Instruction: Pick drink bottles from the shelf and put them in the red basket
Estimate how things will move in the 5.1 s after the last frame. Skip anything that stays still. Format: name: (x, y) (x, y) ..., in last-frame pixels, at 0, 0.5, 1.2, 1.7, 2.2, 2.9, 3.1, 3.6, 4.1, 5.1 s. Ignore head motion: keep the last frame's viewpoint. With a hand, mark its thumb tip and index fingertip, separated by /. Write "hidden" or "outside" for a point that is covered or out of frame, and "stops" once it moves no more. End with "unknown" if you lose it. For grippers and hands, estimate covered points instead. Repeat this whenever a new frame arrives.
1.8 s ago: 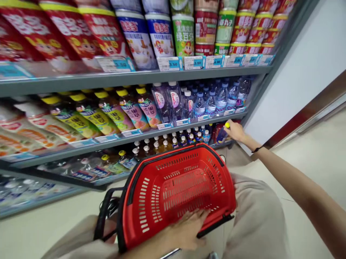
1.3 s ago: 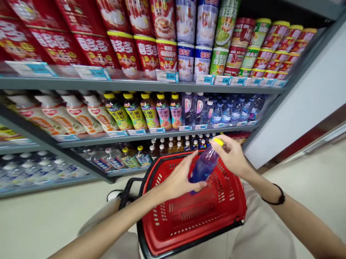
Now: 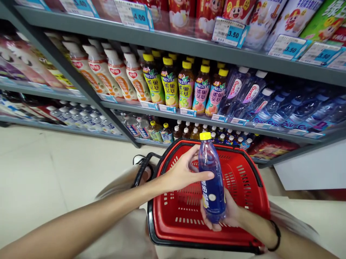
dark blue bottle with yellow cap: (211, 178) (209, 177) (207, 173) (201, 159) (202, 158) (204, 159) (204, 162) (202, 175) (202, 183) (201, 178)
left hand: (214, 175)/(210, 152) (211, 172)/(209, 152) (208, 161)/(208, 153) (191, 135)/(196, 142) (187, 135)/(191, 144) (193, 145)/(195, 143) (197, 148)/(195, 146) (202, 151)/(190, 158) (200, 154)/(186, 161) (192, 146)/(183, 155)
right hand: (218, 180)/(204, 216) (216, 179)/(201, 211) (216, 175)/(202, 203) (212, 178)/(213, 174) (213, 179)/(223, 166) (225, 167)/(216, 175) (224, 169)/(213, 181) (218, 176)/(207, 192) (214, 182)/(205, 206) (215, 192)/(206, 192)

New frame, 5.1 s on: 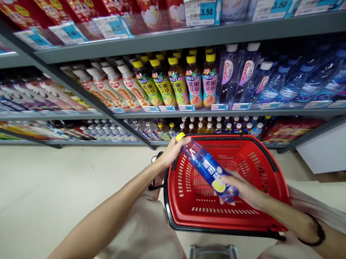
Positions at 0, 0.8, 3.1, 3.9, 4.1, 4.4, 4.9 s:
dark blue bottle with yellow cap: (208, 168) (203, 166) (203, 159) stops
dark blue bottle with yellow cap: hidden hidden (272, 129) outside outside (254, 238) (204, 150)
left hand: (190, 138)/(184, 148) (209, 165)/(202, 160) unknown
right hand: (217, 179)/(211, 181) (232, 174)/(233, 174) (270, 124)/(274, 125) outside unknown

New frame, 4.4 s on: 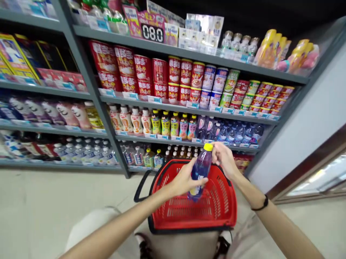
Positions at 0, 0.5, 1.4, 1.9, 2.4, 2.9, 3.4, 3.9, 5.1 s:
dark blue bottle with yellow cap: (201, 172) (186, 163) (181, 166) (181, 166) (182, 164) (182, 161) (183, 161) (184, 162) (181, 162)
left hand: (209, 180)/(204, 162) (187, 155)/(186, 155) (183, 157)/(181, 156) (183, 156)/(180, 156) (176, 151)/(177, 154) (176, 149)/(175, 153) (178, 149)/(177, 151) (177, 150)/(177, 152) (176, 149)/(174, 152)
right hand: (212, 147)/(209, 150) (193, 169)/(186, 177) (182, 181)/(183, 181) (182, 181)/(184, 181) (185, 175)/(187, 175) (193, 165)/(187, 178) (192, 167)/(190, 172) (194, 165)/(188, 178) (190, 168)/(187, 176)

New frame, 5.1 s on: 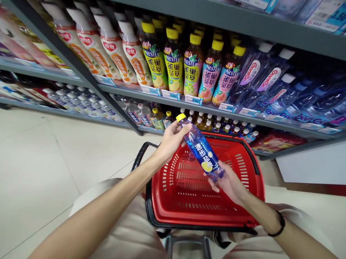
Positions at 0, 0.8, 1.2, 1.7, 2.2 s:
dark blue bottle with yellow cap: (201, 148) (200, 149) (199, 149) (205, 149) (213, 150)
left hand: (195, 124)/(190, 126) (191, 125)/(190, 124) (190, 126)/(190, 124) (195, 127)/(193, 126) (199, 132)/(197, 126)
right hand: (217, 160)/(208, 167) (218, 163)/(209, 159) (218, 164)/(209, 159) (221, 160)/(212, 167) (225, 160)/(216, 174)

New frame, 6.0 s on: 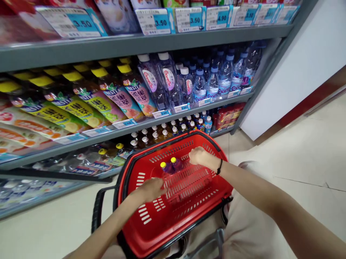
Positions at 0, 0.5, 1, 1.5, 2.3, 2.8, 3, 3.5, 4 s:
light blue bottle with white cap: (208, 125) (208, 125) (208, 125) (207, 125) (213, 126) (186, 146) (159, 170) (145, 179) (152, 181)
left hand: (168, 188)/(160, 192) (148, 192)/(148, 194) (146, 193)/(152, 187) (142, 199)/(153, 197) (154, 192)/(154, 189) (175, 186)/(172, 165) (170, 182)/(162, 163) (145, 172)/(141, 165) (150, 174)/(146, 168)
right hand: (187, 160)/(190, 158) (191, 145)/(195, 144) (208, 124)/(210, 120) (207, 123)/(210, 120) (215, 121)/(216, 119) (186, 137)/(192, 132) (149, 167)/(159, 161) (152, 179)/(151, 192) (158, 179)/(158, 194)

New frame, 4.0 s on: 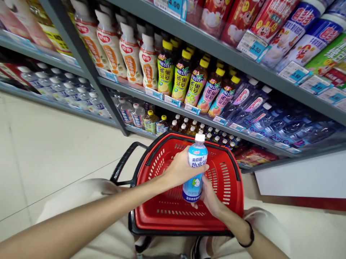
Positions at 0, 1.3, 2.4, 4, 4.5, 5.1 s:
light blue bottle with white cap: (195, 170) (194, 170) (194, 170) (204, 183) (198, 181) (196, 181)
left hand: (207, 166)/(199, 157) (206, 166)/(199, 158) (205, 167)/(198, 159) (216, 174)/(206, 157) (212, 175)/(203, 158) (212, 173)/(205, 156)
right hand: (203, 172)/(186, 183) (202, 174)/(184, 187) (201, 174)/(183, 187) (214, 178)/(201, 200) (203, 177)/(192, 199) (200, 179)/(184, 194)

